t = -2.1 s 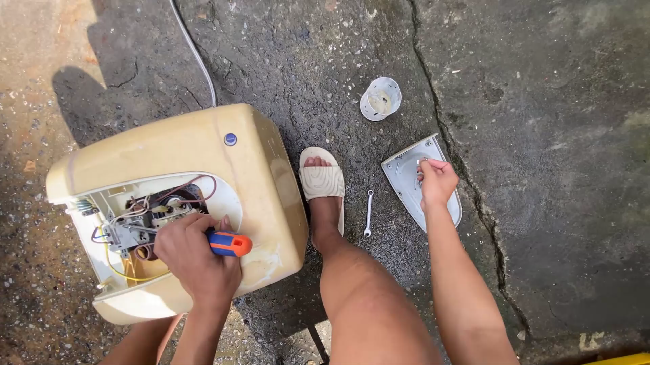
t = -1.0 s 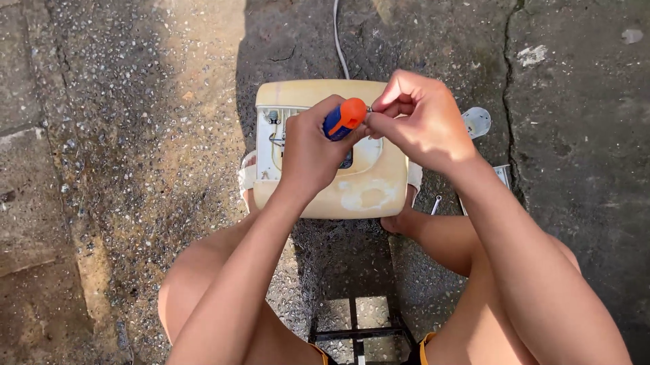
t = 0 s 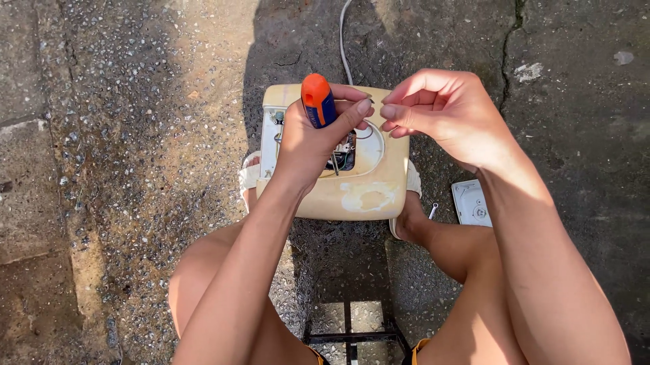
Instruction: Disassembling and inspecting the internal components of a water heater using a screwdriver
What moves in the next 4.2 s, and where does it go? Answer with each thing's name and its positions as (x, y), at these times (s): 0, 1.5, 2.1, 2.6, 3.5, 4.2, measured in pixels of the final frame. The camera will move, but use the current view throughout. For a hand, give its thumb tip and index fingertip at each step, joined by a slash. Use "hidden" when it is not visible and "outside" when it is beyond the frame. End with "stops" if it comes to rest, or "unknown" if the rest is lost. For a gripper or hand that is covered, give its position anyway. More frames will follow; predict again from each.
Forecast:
orange and blue screwdriver: (322, 116) (329, 130) (297, 130) stops
small metal screw: (384, 102) (377, 118) (334, 117) (330, 115) (327, 119) (321, 116)
brown wire with metal terminal: (367, 134) (367, 126) (334, 130) (345, 133) (336, 135) (346, 134)
left hand: (367, 107)/(366, 102) (349, 133)/(348, 134) (324, 123)/(324, 120) (318, 124)/(320, 121) (325, 125)/(327, 119) (319, 122)/(320, 118)
right hand: (385, 115)/(388, 110) (385, 120)/(380, 117) (338, 119)/(337, 117) (336, 119)/(335, 117) (331, 121)/(329, 119) (325, 121)/(324, 109)

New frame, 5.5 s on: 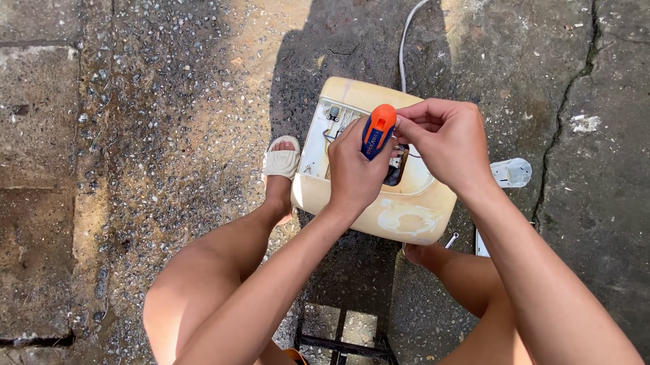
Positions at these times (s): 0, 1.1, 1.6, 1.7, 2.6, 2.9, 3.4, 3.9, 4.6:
orange and blue screwdriver: (375, 140) (357, 127) (364, 129) (366, 130) (391, 159) (391, 157) (383, 162) stops
small metal screw: hidden (395, 115) (398, 124) (400, 126) (403, 163) (399, 160) stops
left hand: (389, 137)/(386, 129) (391, 119)/(393, 115) (392, 131)/(385, 117) (397, 135)/(389, 120) (398, 169)/(392, 160) (398, 166)/(392, 162) (395, 170)/(384, 167) stops
right hand: (396, 122)/(395, 115) (395, 123)/(399, 103) (401, 134)/(403, 118) (396, 137)/(397, 120) (405, 166)/(403, 158) (404, 165)/(400, 159) stops

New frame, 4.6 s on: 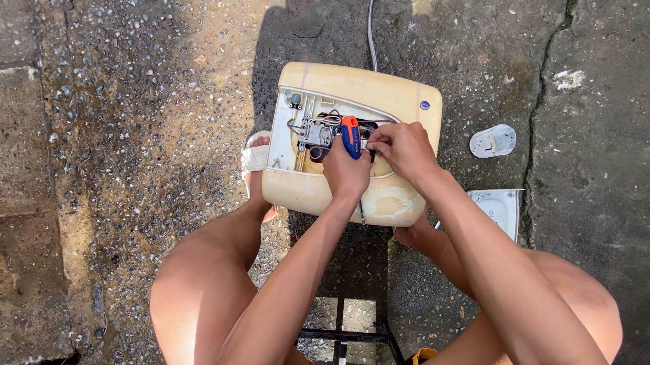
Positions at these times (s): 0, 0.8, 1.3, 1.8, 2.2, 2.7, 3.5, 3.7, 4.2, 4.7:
orange and blue screwdriver: (352, 146) (364, 137) (365, 129) (450, 92) (426, 116) (425, 117) (399, 131) (394, 130) (387, 133) (389, 136)
left hand: (365, 154)/(353, 148) (365, 148)/(358, 138) stops
right hand: (373, 146)/(369, 143) (379, 147)/(371, 145) (358, 130)/(364, 122) (474, 70)/(487, 41) (435, 114)/(443, 96) (435, 116)/(441, 99) (406, 137)/(402, 119) (388, 139)/(402, 114) (388, 144)/(394, 121) (380, 152)/(395, 110)

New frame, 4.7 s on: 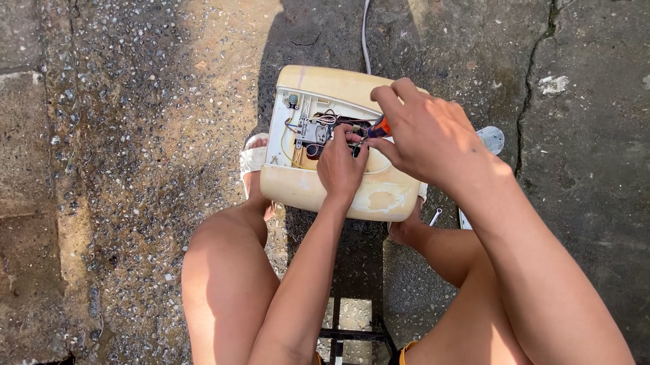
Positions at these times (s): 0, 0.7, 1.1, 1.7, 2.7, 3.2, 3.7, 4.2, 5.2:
left hand: (364, 146)/(351, 131) (363, 148)/(351, 131) (359, 153)/(351, 136) (360, 157)/(355, 161) (363, 153)/(361, 163) stops
right hand: (371, 144)/(384, 104) (376, 125)/(399, 114) (381, 132)/(383, 123) (379, 126)/(387, 118) (368, 136)/(388, 110) (372, 140)/(378, 115) (369, 136)/(381, 121) (366, 117)/(403, 117) (354, 109)/(394, 108)

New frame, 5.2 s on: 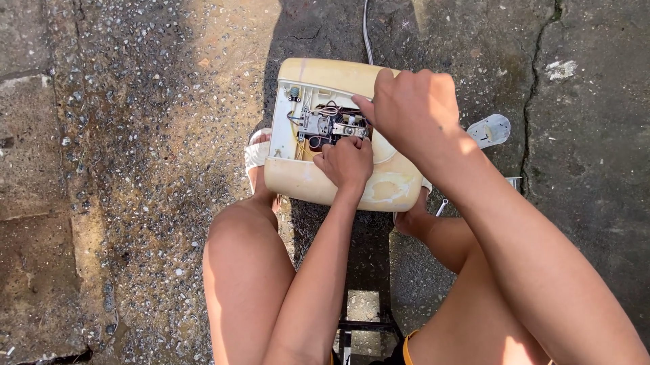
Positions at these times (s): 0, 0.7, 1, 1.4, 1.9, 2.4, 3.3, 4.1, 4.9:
orange and blue screwdriver: hidden (369, 119) (375, 104) (376, 109) hidden hidden hidden hidden hidden
left hand: (360, 144)/(367, 153) (365, 140)/(367, 153) (366, 140)/(366, 151) (367, 136)/(366, 152) (367, 134)/(366, 150) (367, 134)/(364, 151) (368, 131)/(361, 146) (368, 132)/(362, 147) (365, 153)/(365, 158)
right hand: (354, 98)/(394, 96) (368, 122)/(360, 107) (362, 116)/(387, 84) (359, 111)/(392, 93) (364, 107)/(393, 101) (373, 113)/(400, 107) (379, 109)/(378, 106) (372, 114)/(371, 86) (383, 120)/(380, 123)

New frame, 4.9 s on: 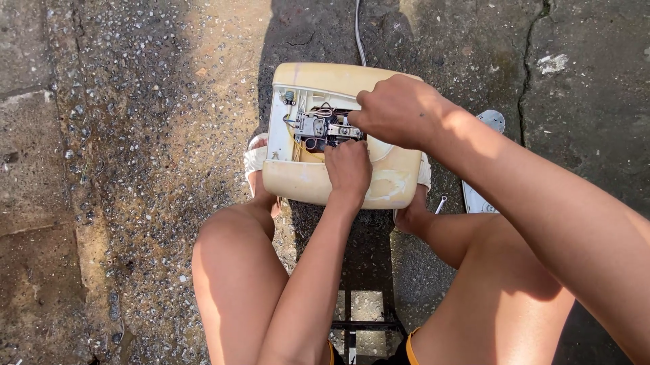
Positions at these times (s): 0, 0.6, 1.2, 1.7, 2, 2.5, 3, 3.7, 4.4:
left hand: (363, 151)/(363, 156) (363, 160)/(364, 165) (361, 160)/(358, 161) (363, 146)/(356, 145) (360, 149)/(355, 151) (366, 148)/(361, 153) (357, 138)/(355, 145) stops
right hand: (378, 117)/(375, 120) (364, 118)/(371, 96) (362, 115)/(366, 109) (366, 119)/(370, 103) (388, 105)/(399, 105) (369, 109)/(381, 113) (366, 111)/(380, 119) (369, 115)/(371, 96) (366, 121)/(372, 103)

